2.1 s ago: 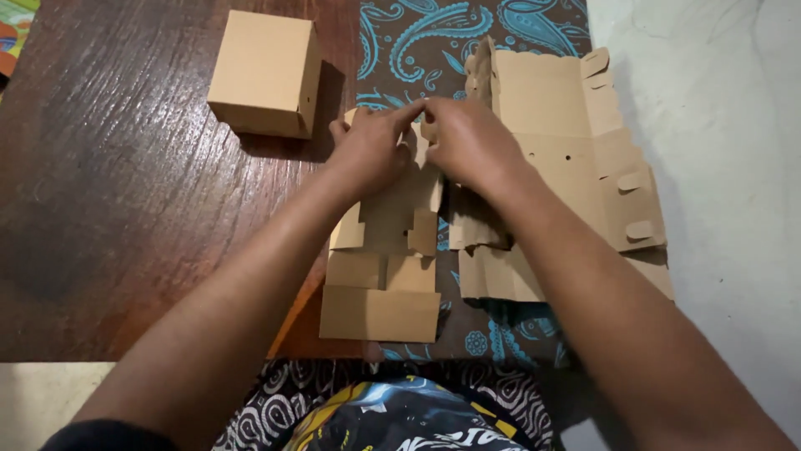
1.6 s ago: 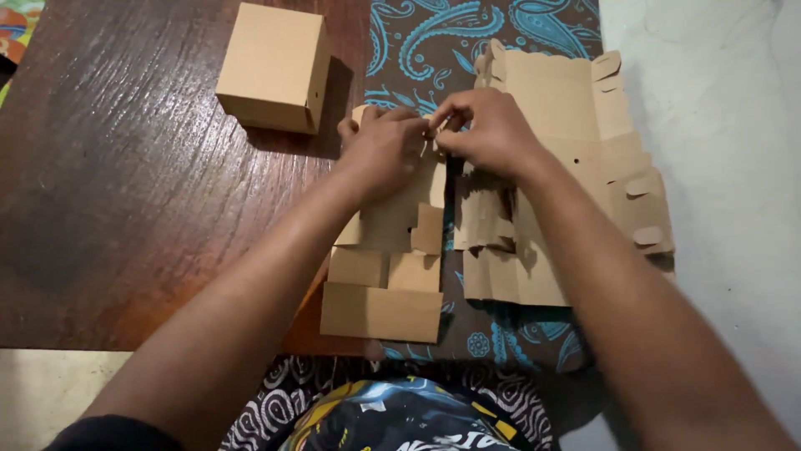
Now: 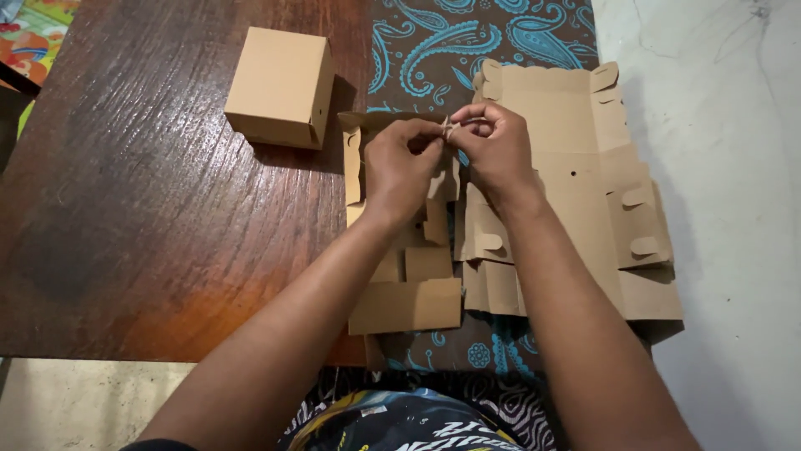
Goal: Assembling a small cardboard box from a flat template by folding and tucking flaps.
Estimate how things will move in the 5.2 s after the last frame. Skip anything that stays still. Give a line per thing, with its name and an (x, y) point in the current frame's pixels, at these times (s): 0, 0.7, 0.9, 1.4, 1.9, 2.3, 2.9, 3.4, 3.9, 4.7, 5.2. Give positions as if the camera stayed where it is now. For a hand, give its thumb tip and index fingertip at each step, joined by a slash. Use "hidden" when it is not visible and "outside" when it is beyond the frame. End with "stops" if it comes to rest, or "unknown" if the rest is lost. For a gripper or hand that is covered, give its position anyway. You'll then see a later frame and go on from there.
cardboard box template with scalloped lid: (403, 229) (405, 226) (404, 227) (407, 228) (409, 225) (406, 233) (400, 237) (403, 234) (402, 239) (404, 252) (405, 260)
left hand: (438, 143)/(443, 130) (437, 140)/(445, 129) (438, 139)/(443, 130) (380, 148)/(382, 116) (381, 140)/(365, 110) (385, 123)/(387, 123) (387, 125)/(386, 122) (387, 122)/(388, 118) (387, 170)/(373, 139) (438, 201)/(452, 195) (436, 218)/(445, 211)
right hand: (451, 134)/(450, 118) (447, 127)/(449, 117) (443, 138)/(445, 126) (459, 142)/(453, 126) (480, 137)/(470, 129) (388, 135)/(393, 109) (401, 143)/(399, 128) (392, 132)/(398, 117) (444, 152)/(436, 132) (439, 259)/(439, 229) (429, 284)/(438, 245)

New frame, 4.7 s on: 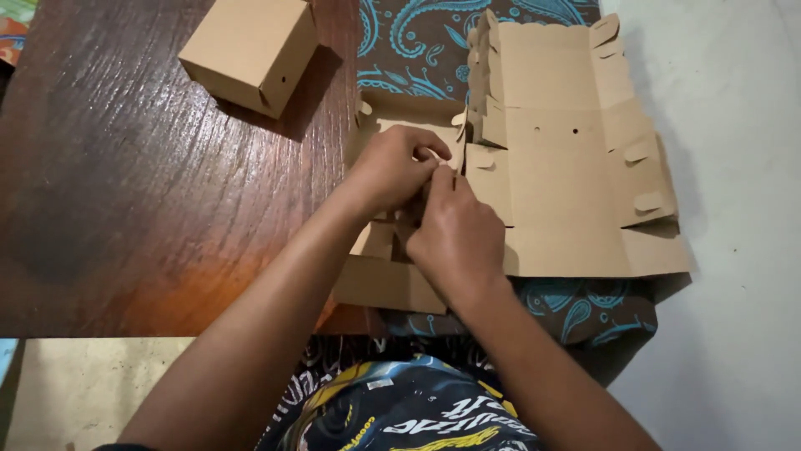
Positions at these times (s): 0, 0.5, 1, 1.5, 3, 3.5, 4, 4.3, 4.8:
cardboard box template with scalloped lid: (400, 215) (402, 224) (403, 238) (406, 194) (403, 200) (396, 196) (401, 218) (400, 205) (403, 210)
left hand: (433, 163)/(447, 156) (432, 181)/(441, 173) (425, 172)/(436, 165) (455, 215)/(456, 198) (447, 238)/(452, 224) (353, 239)/(344, 191) (328, 198)/(330, 196) (344, 195)/(337, 193) (341, 203)/(343, 204)
right hand: (436, 220)/(435, 190) (426, 246)/(435, 207) (460, 222)/(455, 207) (469, 212)/(477, 193) (454, 225)/(464, 205) (380, 244)/(373, 197) (350, 292)/(342, 251) (366, 273)/(366, 207) (365, 263)/(384, 198)

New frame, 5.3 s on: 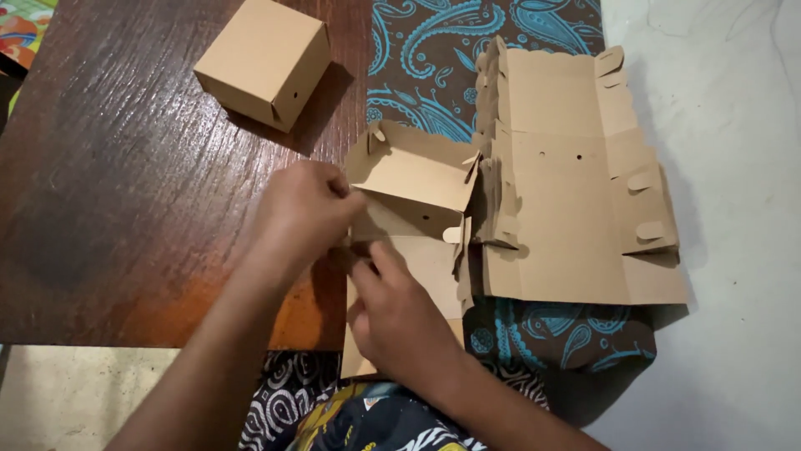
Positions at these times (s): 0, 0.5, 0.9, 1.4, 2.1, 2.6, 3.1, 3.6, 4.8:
cardboard box template with scalloped lid: (411, 238) (409, 218) (410, 227) (407, 232) (407, 237) (405, 237) (406, 232) (409, 229) (408, 244)
left hand: (352, 199)/(349, 217) (364, 220)/(362, 214) (345, 235)/(334, 236) (342, 214)/(340, 214) (331, 221)/(327, 216) (332, 212)/(326, 208) (332, 214)/(332, 218) (342, 224)/(353, 212) (453, 319)/(444, 313)
right hand: (363, 300)/(336, 257) (373, 259)/(365, 209) (367, 265)/(364, 220) (353, 287)/(359, 226) (348, 283)/(346, 224) (343, 287)/(339, 234) (346, 286)/(341, 238) (350, 279)/(351, 226) (469, 302)/(473, 244)

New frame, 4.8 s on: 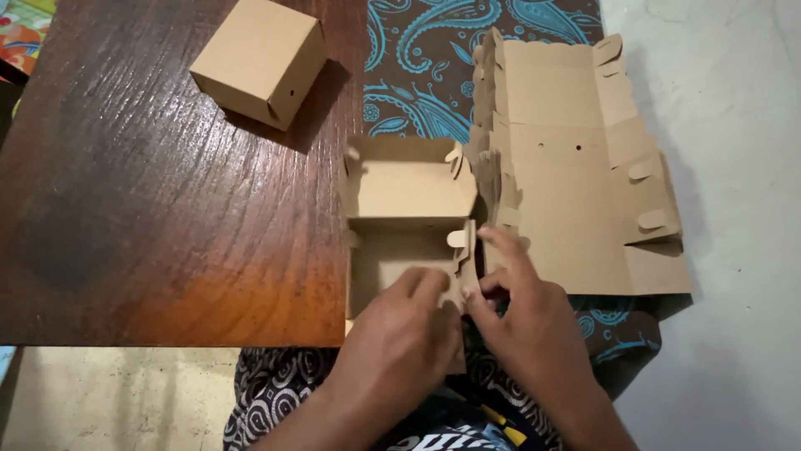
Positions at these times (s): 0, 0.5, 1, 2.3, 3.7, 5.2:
cardboard box template with scalloped lid: (407, 238) (402, 222) (396, 222) (406, 227) (407, 238) (408, 234)
left hand: (453, 312)/(443, 307) (452, 252)/(463, 231) (456, 238)/(460, 239) (454, 320)/(454, 305) (373, 281)/(383, 263) (341, 275)/(330, 278)
right hand: (469, 295)/(472, 238) (478, 302)/(470, 261) (470, 270)/(467, 231) (474, 302)/(464, 283) (471, 307)/(468, 296) (356, 301)/(349, 274)

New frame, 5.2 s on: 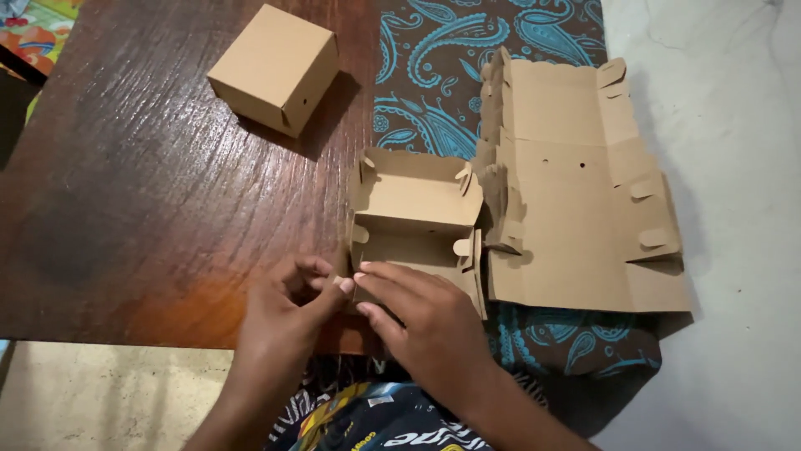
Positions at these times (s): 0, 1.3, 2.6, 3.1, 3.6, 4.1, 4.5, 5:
cardboard box template with scalloped lid: (416, 241) (415, 235) (412, 216) (416, 225) (422, 255) (421, 263) (417, 273) (409, 279)
left hand: (348, 278)/(337, 281) (351, 276)/(347, 276) (351, 201)/(337, 162) (349, 216)/(353, 178) (344, 250)/(360, 205) (340, 274)/(360, 220) (342, 319)/(365, 261) (350, 323)/(351, 269)
right hand: (362, 305)/(356, 277) (361, 301)/(353, 277) (480, 187)/(487, 158) (476, 232)/(490, 173) (506, 267)/(500, 206) (513, 287)/(482, 226) (490, 335)/(466, 291) (467, 347)/(453, 302)

